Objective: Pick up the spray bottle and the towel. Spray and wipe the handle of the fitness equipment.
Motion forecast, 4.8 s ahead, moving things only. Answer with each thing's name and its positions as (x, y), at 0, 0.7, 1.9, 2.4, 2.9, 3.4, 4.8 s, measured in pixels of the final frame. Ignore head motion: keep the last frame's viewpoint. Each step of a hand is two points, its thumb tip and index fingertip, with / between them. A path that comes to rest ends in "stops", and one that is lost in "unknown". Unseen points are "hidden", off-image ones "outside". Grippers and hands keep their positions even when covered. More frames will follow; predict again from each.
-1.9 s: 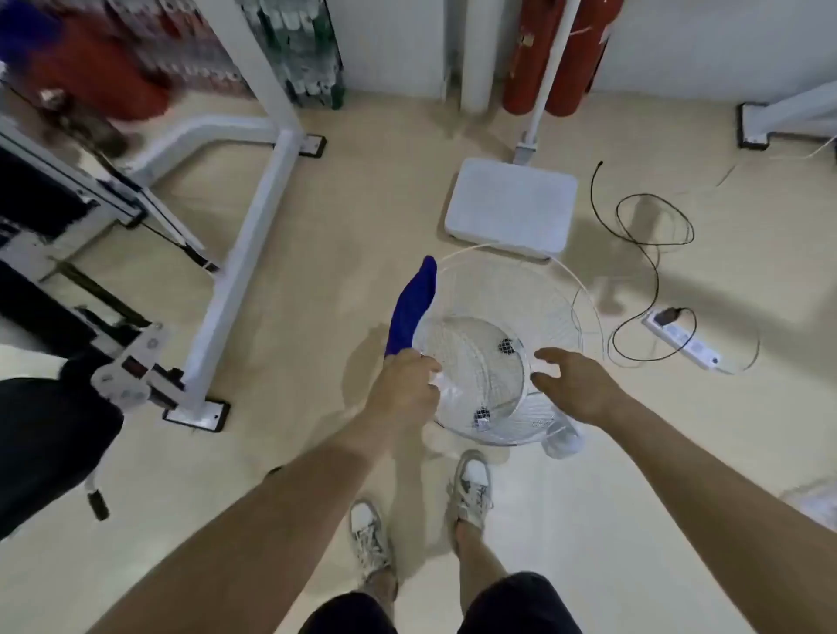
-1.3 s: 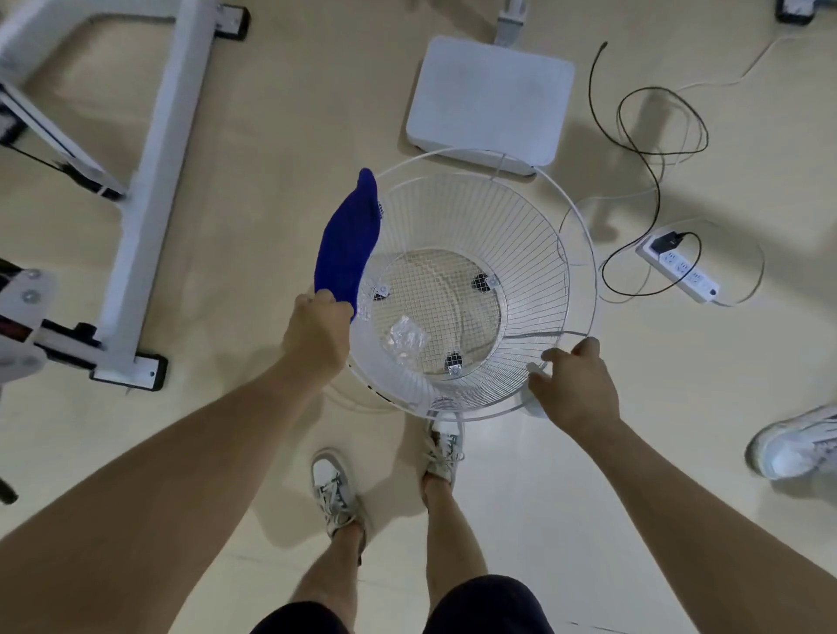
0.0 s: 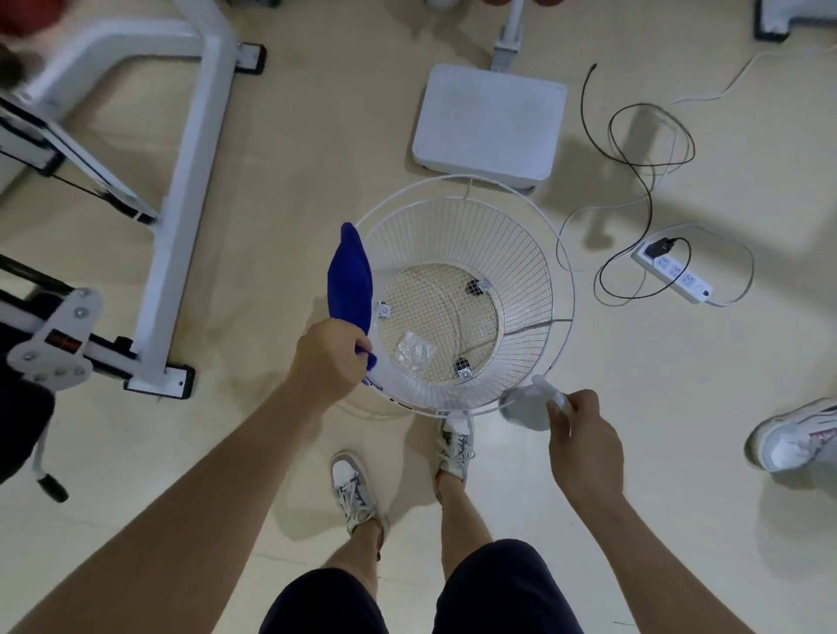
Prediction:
blue towel: (351, 285) (283, 472) hidden hidden hidden outside outside
white spray bottle: (532, 405) (454, 417) hidden hidden hidden hidden hidden
left hand: (356, 350)/(366, 348) (256, 260)/(247, 251) unknown
right hand: (557, 403)/(566, 412) (521, 316)/(535, 369) unknown

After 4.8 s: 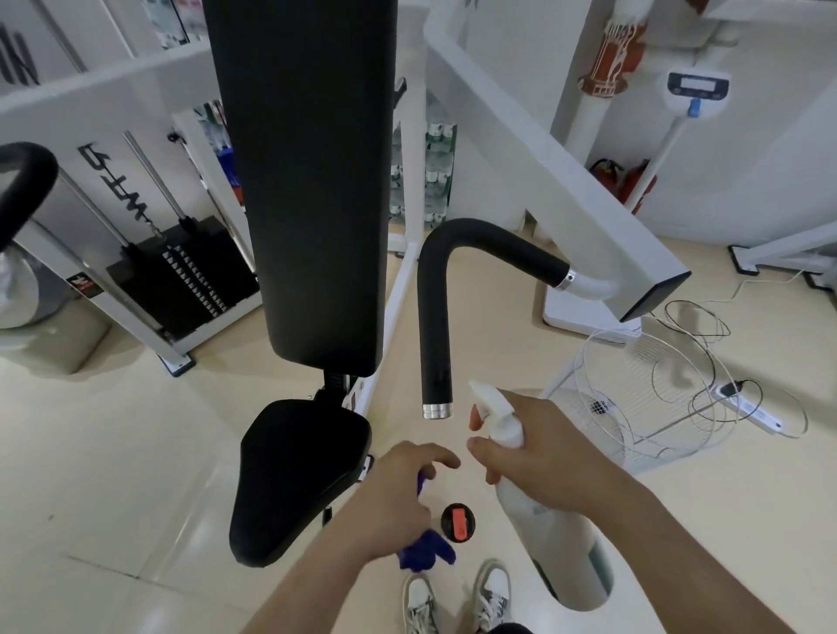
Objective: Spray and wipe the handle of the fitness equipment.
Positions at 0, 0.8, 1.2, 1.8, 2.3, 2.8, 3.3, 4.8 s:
blue towel: (424, 549) (388, 354) (406, 209) (544, 234) (548, 281) (511, 300) (455, 294) (489, 280)
white spray bottle: (547, 516) (540, 465) (539, 419) (561, 401) (582, 411) (570, 413) (569, 408) (565, 390)
left hand: (430, 511)/(462, 458) (337, 266)/(380, 254) (377, 104)/(407, 71) (496, 205)/(522, 184) (547, 287)/(553, 247) (523, 255)/(524, 227) (450, 273)/(422, 239) (501, 259)/(514, 237)
right hand: (466, 438)/(471, 434) (474, 375)/(476, 373) (492, 324)/(488, 312) (543, 309)/(544, 293) (557, 322)/(557, 310) (540, 334)/(538, 324) (535, 325)/(531, 303) (534, 318)/(526, 302)

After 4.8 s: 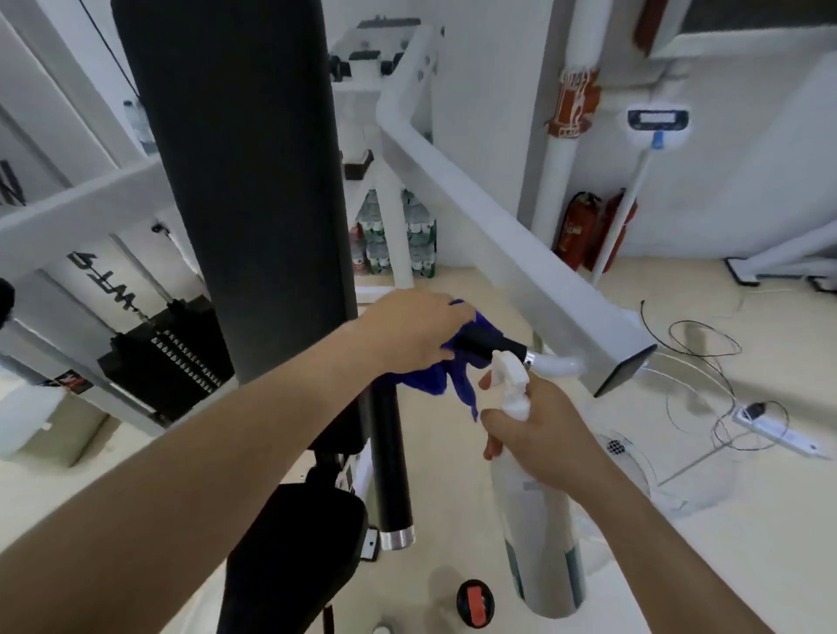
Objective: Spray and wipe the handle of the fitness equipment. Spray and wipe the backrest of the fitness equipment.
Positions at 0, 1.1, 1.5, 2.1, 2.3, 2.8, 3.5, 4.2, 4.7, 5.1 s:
blue towel: (447, 369) (382, 481) (389, 499) (368, 459) (379, 424) (392, 395) (393, 334) (353, 330) (92, 302) (128, 181)
white spray bottle: (534, 503) outside outside outside outside (337, 621) (440, 568) (344, 461) (175, 320) (195, 190)
left hand: (456, 346)/(468, 320) (382, 520)/(372, 462) (351, 519)/(357, 542) (380, 439)/(387, 387) (378, 384)/(390, 352) (394, 357)/(374, 305) (413, 454)/(434, 411) (348, 400)/(368, 355) (110, 228)/(91, 210) (111, 138)/(103, 117)
right hand: (492, 417)/(482, 400) (410, 566)/(405, 557) (404, 596)/(397, 569) (371, 567)/(368, 568) (374, 554)/(373, 543) (348, 504)/(353, 502) (432, 451)/(426, 416) (309, 337)/(312, 314) (158, 211)/(168, 190) (174, 72)/(179, 71)

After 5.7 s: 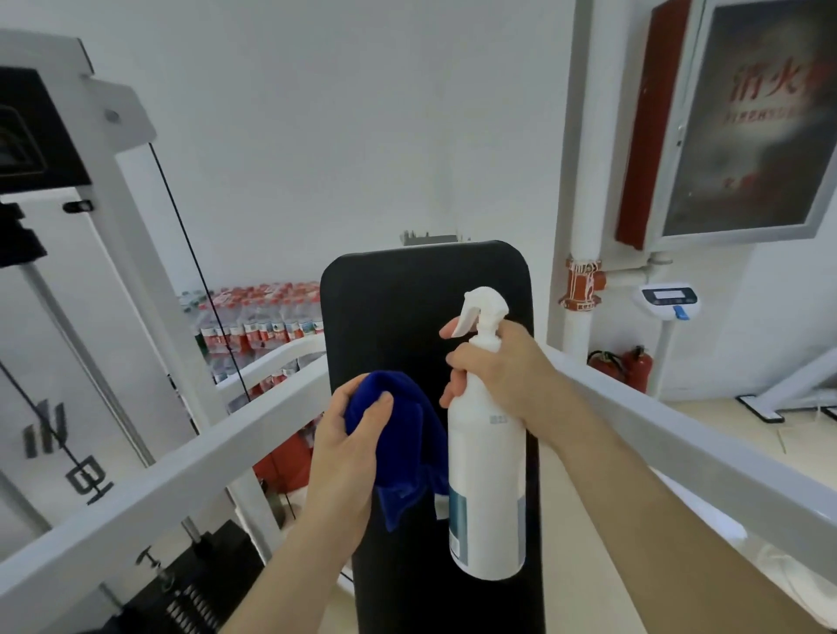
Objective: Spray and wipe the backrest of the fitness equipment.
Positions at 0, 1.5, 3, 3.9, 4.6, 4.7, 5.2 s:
blue towel: (405, 442) (339, 322) (471, 290) (379, 367) (366, 442) (363, 395) (372, 483)
white spray bottle: (487, 455) (508, 471) (557, 572) (566, 609) (516, 600) (501, 587) (522, 627)
left hand: (389, 400)/(374, 375) (335, 304)/(313, 259) (472, 294)/(488, 252) (372, 380)/(389, 346) (344, 499)/(375, 436) (341, 434)/(362, 382) (379, 533)/(436, 497)
right hand: (452, 357)/(444, 336) (462, 394)/(461, 374) (533, 491)/(521, 481) (519, 510)/(521, 508) (467, 513)/(455, 494) (456, 502)/(444, 483) (487, 531)/(472, 512)

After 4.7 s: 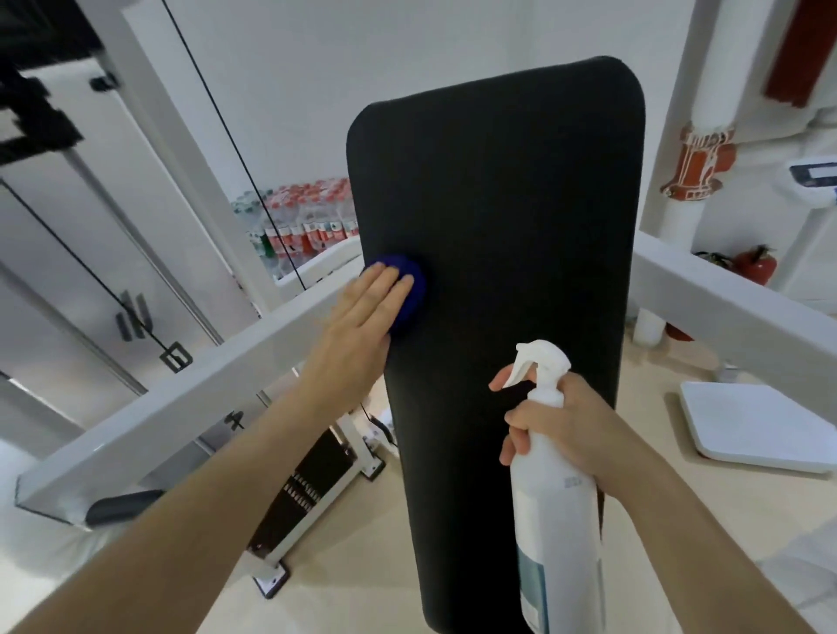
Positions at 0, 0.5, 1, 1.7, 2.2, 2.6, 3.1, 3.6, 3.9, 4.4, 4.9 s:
blue towel: (403, 290) (417, 385) (480, 373) (533, 366) (552, 294) (541, 457) (487, 359) (414, 322) (393, 418) (417, 513) (391, 385)
white spray bottle: (556, 510) (577, 554) (629, 560) (675, 614) (689, 632) outside (618, 620) (539, 576) (520, 586) (504, 605) (521, 625)
left hand: (379, 333)/(400, 275) (425, 433)/(486, 405) (541, 423)/(574, 410) (575, 410)/(635, 392) (614, 335)/(644, 315) (585, 516)/(623, 507) (497, 368)/(533, 352) (402, 329)/(422, 300) (378, 376)/(357, 347) (391, 459)/(408, 473) (385, 363)/(357, 333)
right hand: (508, 414)/(495, 393) (543, 448)/(527, 426) (602, 455)/(586, 434) (652, 498)/(638, 470) (668, 519)/(655, 485) (666, 571)/(651, 549) (592, 525)/(579, 492) (511, 499)/(495, 471) (477, 511)/(473, 497) (470, 535)/(453, 516) (489, 546)/(474, 516)

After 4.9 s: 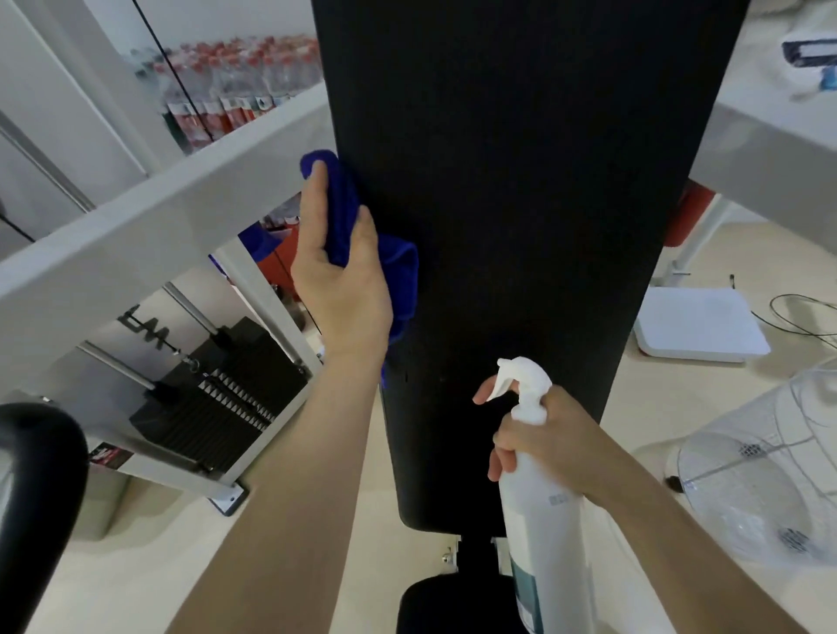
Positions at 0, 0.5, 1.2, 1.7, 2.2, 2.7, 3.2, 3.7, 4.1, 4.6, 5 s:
blue towel: (366, 248) (422, 416) (412, 418) (426, 369) (463, 399) (495, 425) (491, 498) (483, 463) (473, 523) (451, 518) (401, 508)
white spray bottle: (543, 520) (563, 538) (518, 579) (532, 558) (562, 563) (577, 600) outside outside outside outside (442, 570)
left hand: (357, 214)/(312, 169) (395, 459)/(454, 436) (403, 448)/(430, 425) (434, 369)/(429, 330) (503, 407)/(527, 379) (552, 435)/(587, 415) (536, 525)/(562, 513) (517, 455)/(543, 436) (497, 535)/(540, 532) (457, 512)/(483, 501) (385, 481)/(386, 462)
right hand: (500, 440)/(476, 408) (508, 461)/(484, 440) (497, 516)/(475, 486) (527, 502)/(510, 483) (559, 519)/(544, 492) (572, 557)/(560, 540) (595, 584)/(581, 564) (585, 587)/(574, 577) (584, 590)/(570, 572) (546, 585)/(534, 573) (452, 577)/(452, 562)

